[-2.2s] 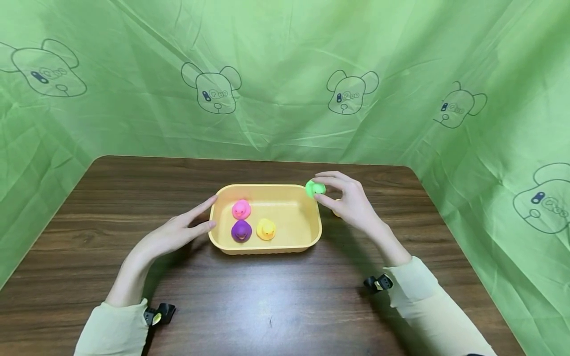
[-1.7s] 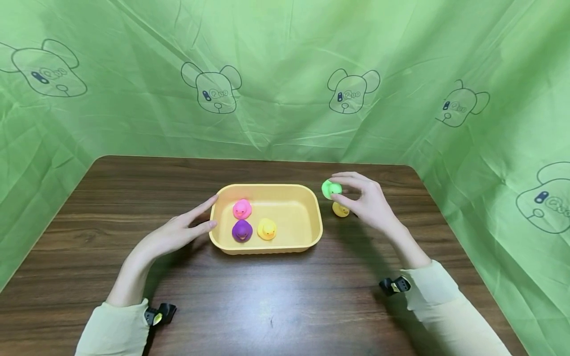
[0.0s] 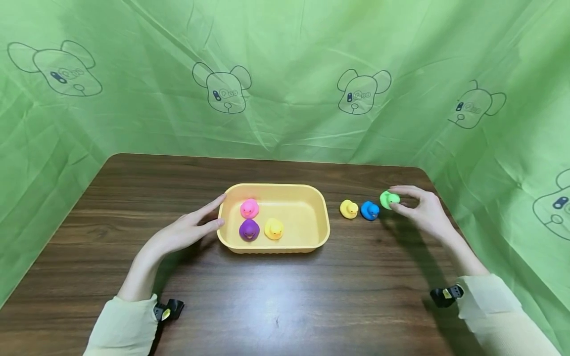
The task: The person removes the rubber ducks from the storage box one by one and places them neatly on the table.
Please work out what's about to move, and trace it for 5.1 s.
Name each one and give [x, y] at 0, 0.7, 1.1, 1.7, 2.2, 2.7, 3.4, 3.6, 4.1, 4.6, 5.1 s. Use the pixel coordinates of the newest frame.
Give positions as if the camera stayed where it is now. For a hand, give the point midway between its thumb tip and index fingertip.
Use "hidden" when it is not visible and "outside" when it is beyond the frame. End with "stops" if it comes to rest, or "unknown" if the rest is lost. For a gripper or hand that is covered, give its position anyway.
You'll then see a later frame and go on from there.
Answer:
right hand: [390, 198] [391, 207] [390, 209] [391, 205] [396, 192] [385, 183] [357, 177] [348, 177] [327, 179] [308, 184] [288, 191]

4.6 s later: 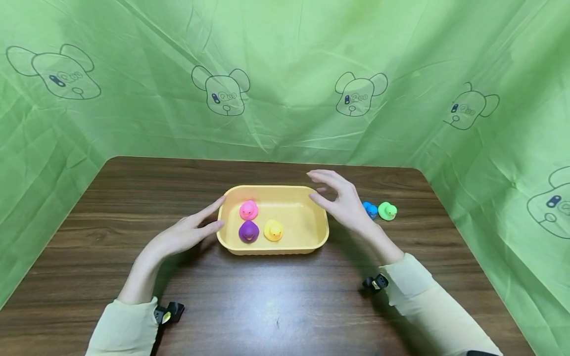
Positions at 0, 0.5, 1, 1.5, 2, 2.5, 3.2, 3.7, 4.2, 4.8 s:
yellow rubber duck: [273, 230] [273, 230] [273, 230] [273, 230] [273, 230] [273, 231] [274, 231] [274, 223] [278, 215] [289, 210]
right hand: [307, 185] [288, 192] [272, 210] [269, 221] [268, 227] [269, 232] [270, 236] [269, 226] [274, 217] [287, 212]

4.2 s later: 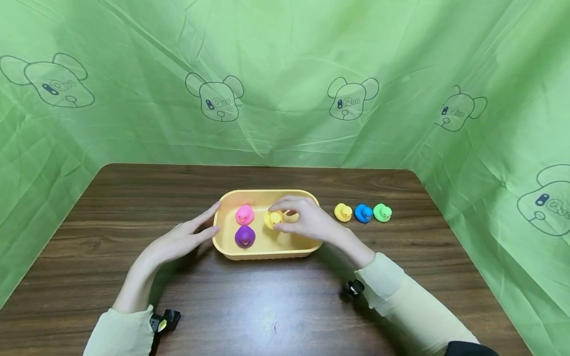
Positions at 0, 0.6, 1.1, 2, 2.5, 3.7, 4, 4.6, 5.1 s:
yellow rubber duck: [273, 219] [285, 213] [295, 209] [316, 208] [321, 209] [336, 214] [339, 219] [343, 225] [344, 229]
right hand: [269, 221] [282, 216] [292, 212] [312, 211] [318, 211] [336, 217] [338, 221] [342, 228] [343, 231]

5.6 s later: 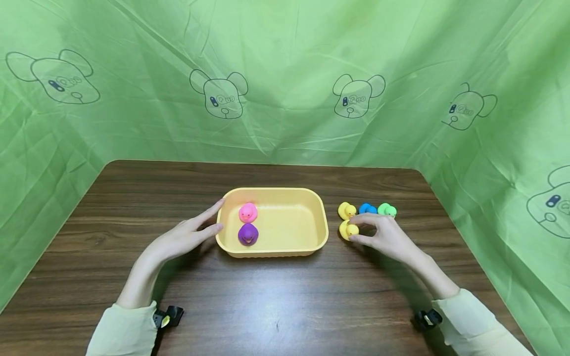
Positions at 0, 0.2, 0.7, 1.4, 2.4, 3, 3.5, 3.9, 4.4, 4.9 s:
right hand: [348, 232] [349, 233] [350, 235] [350, 234] [353, 215] [343, 208] [332, 204] [322, 201] [311, 201] [298, 202]

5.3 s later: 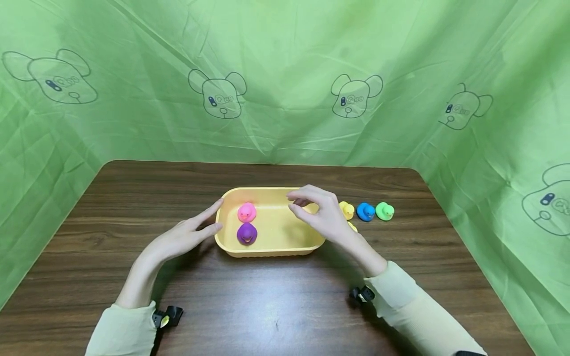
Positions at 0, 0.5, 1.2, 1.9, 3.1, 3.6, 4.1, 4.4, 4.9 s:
right hand: [287, 203] [269, 206] [251, 220] [247, 224] [242, 235] [241, 239] stops

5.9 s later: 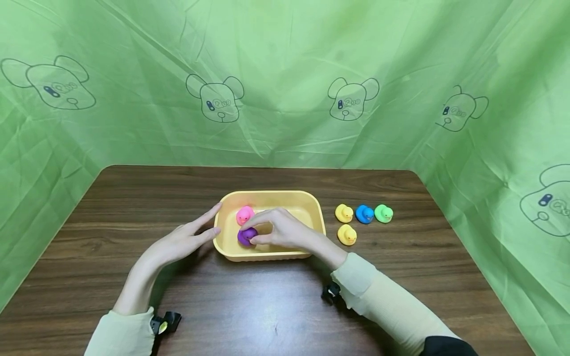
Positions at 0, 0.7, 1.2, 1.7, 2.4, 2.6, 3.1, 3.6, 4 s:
purple rubber duck: [247, 236] [251, 235] [258, 233] [265, 226] [275, 220] [278, 218] [291, 215] [301, 213] [314, 212]
right hand: [243, 239] [246, 237] [253, 235] [261, 230] [271, 222] [275, 220] [288, 218] [300, 216] [314, 214]

